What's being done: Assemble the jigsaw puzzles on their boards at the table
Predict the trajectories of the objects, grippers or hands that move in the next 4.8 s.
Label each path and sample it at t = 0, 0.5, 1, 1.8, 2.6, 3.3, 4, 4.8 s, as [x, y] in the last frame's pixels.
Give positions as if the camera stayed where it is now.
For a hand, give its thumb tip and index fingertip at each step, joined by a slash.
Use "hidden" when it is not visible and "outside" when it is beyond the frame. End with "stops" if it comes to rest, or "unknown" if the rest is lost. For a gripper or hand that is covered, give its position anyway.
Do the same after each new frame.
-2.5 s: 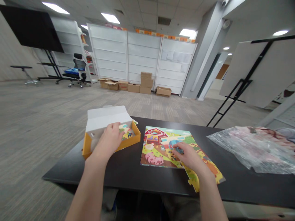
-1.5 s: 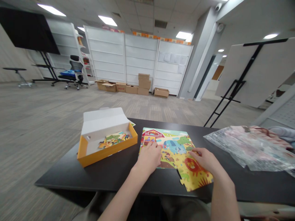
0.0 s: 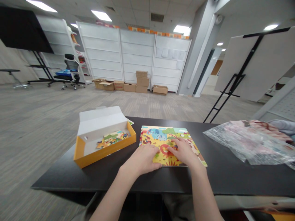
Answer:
safari animal jigsaw puzzle: [166, 143] [164, 140] [160, 140] [159, 146] [164, 140] [164, 140] [163, 139] [160, 135]
orange tiger puzzle pieces: hidden hidden hidden hidden [174, 156] [175, 156] [175, 156] [168, 145]
left hand: [160, 165]/[158, 158] [160, 165]/[161, 151] [160, 166]/[161, 150] [121, 132]/[119, 128] [169, 164]/[165, 159] [169, 167]/[168, 156] [168, 167]/[171, 154] [168, 159]/[168, 144]
right hand: [170, 146]/[170, 142] [162, 153]/[166, 160] [162, 158]/[165, 159] [169, 147]/[168, 150] [179, 148]/[181, 153] [180, 146]/[184, 155] [178, 147]/[179, 144] [170, 137]/[173, 137]

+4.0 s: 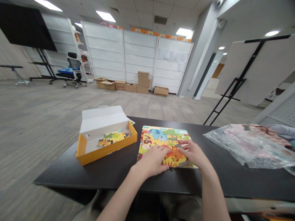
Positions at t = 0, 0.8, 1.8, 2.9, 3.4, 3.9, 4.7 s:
orange tiger puzzle pieces: [175, 157] [169, 146] [159, 141] [116, 136] stops
lion puzzle pieces: hidden hidden hidden [166, 150] [167, 152] stops
left hand: [168, 167]/[171, 155] [169, 160]/[168, 145] [160, 139]/[159, 132] [153, 148]/[155, 145] [157, 153]/[157, 148] [160, 156]/[158, 151] [163, 159]/[160, 151]
right hand: [178, 148]/[180, 145] [171, 137]/[174, 138] [163, 140]/[163, 139] [181, 145]/[181, 146] [171, 145]/[171, 146] [171, 145]/[174, 150] [169, 149]/[170, 147]

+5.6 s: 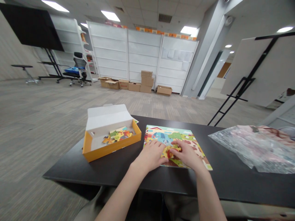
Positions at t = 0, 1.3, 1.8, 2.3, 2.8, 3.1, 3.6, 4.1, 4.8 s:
safari animal jigsaw puzzle: [167, 141] [167, 139] [167, 139] [167, 139] [167, 139] [167, 139] [167, 139] [166, 142] [168, 148]
lion puzzle pieces: [171, 153] [171, 149] [175, 142] [170, 147] [153, 137] [118, 127] [119, 132] [120, 137] [120, 137]
left hand: [168, 160]/[166, 150] [167, 154]/[167, 140] [163, 151]/[165, 133] [167, 154]/[172, 136] [152, 140]/[154, 131] [120, 127]/[115, 123] [126, 128]/[126, 120] [163, 156]/[162, 145] [169, 161]/[165, 151]
right hand: [172, 149]/[171, 145] [174, 142]/[173, 140] [178, 137]/[179, 135] [166, 144]/[166, 141] [170, 141]/[171, 137] [173, 141]/[175, 138] [177, 142]/[178, 141] [180, 146]/[182, 143] [177, 146]/[179, 142]

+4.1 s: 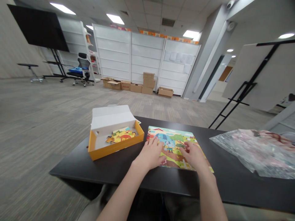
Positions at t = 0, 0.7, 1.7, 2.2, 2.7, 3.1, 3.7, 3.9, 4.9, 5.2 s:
safari animal jigsaw puzzle: [169, 143] [171, 150] [171, 150] [169, 151] [166, 150] [168, 148] [169, 148] [168, 148] [162, 158] [162, 158]
left hand: [165, 157]/[164, 146] [171, 163]/[167, 152] [173, 156]/[175, 140] [174, 155]/[177, 145] [128, 133]/[129, 131] [164, 151]/[163, 145] [172, 164]/[166, 155] [173, 164]/[168, 153] [172, 148]/[168, 136] [175, 150]/[172, 139]
right hand: [181, 148]/[183, 145] [179, 148]/[181, 144] [177, 143]/[178, 141] [173, 144]/[173, 139] [183, 146]/[184, 145] [177, 146]/[180, 142] [180, 144]/[179, 140] [181, 145]/[180, 143] [183, 141]/[185, 136] [173, 142]/[175, 142]

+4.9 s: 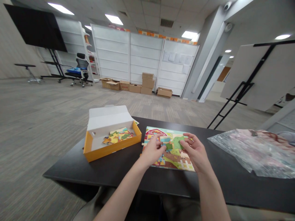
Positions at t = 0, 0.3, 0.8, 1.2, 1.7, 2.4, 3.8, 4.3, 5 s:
safari animal jigsaw puzzle: [158, 158] [158, 158] [158, 158] [158, 158] [154, 154] [156, 154] [146, 156] [146, 156] [146, 152]
green tree puzzle pieces: [173, 143] [169, 147] [117, 127] [103, 144] [103, 144] [103, 144] [103, 144] hidden hidden
blue elephant puzzle pieces: hidden hidden [158, 152] [158, 152] [158, 152] [159, 153] [162, 140] [112, 129] [99, 143]
left hand: [169, 148]/[165, 137] [172, 150]/[169, 139] [114, 126]/[113, 119] [107, 130]/[107, 123] [146, 164]/[148, 152] [154, 167]/[155, 151] [162, 142]/[160, 138] [106, 126]/[109, 119] [147, 158]/[143, 153]
right hand: [180, 141]/[182, 136] [171, 142]/[173, 143] [170, 146]/[170, 148] [169, 148]/[168, 149] [167, 148]/[166, 147] [163, 149]/[164, 149] [166, 142]/[170, 140] [163, 145]/[162, 145] [160, 149]/[160, 150]

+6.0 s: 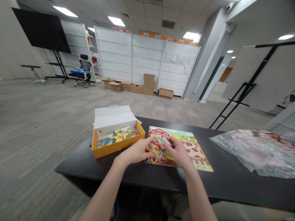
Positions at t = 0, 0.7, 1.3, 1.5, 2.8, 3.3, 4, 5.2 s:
safari animal jigsaw puzzle: [158, 149] [161, 143] [115, 129] [118, 133] hidden hidden hidden hidden
clear plastic bag: hidden hidden hidden hidden [241, 151] [241, 151] [200, 128] [144, 130]
left hand: [155, 156]/[157, 147] [163, 144]/[161, 138] [113, 129]/[113, 124] [125, 132]/[122, 127] [150, 143]/[150, 142] [152, 153]/[152, 146] [157, 148]/[153, 145] [141, 130]/[139, 122]
right hand: [163, 142]/[162, 142] [163, 137]/[166, 137] [162, 138]/[162, 139] [162, 140]/[162, 141] [232, 162]/[233, 161] [231, 160]/[231, 156] [195, 141]/[193, 133] [154, 161]/[156, 153]

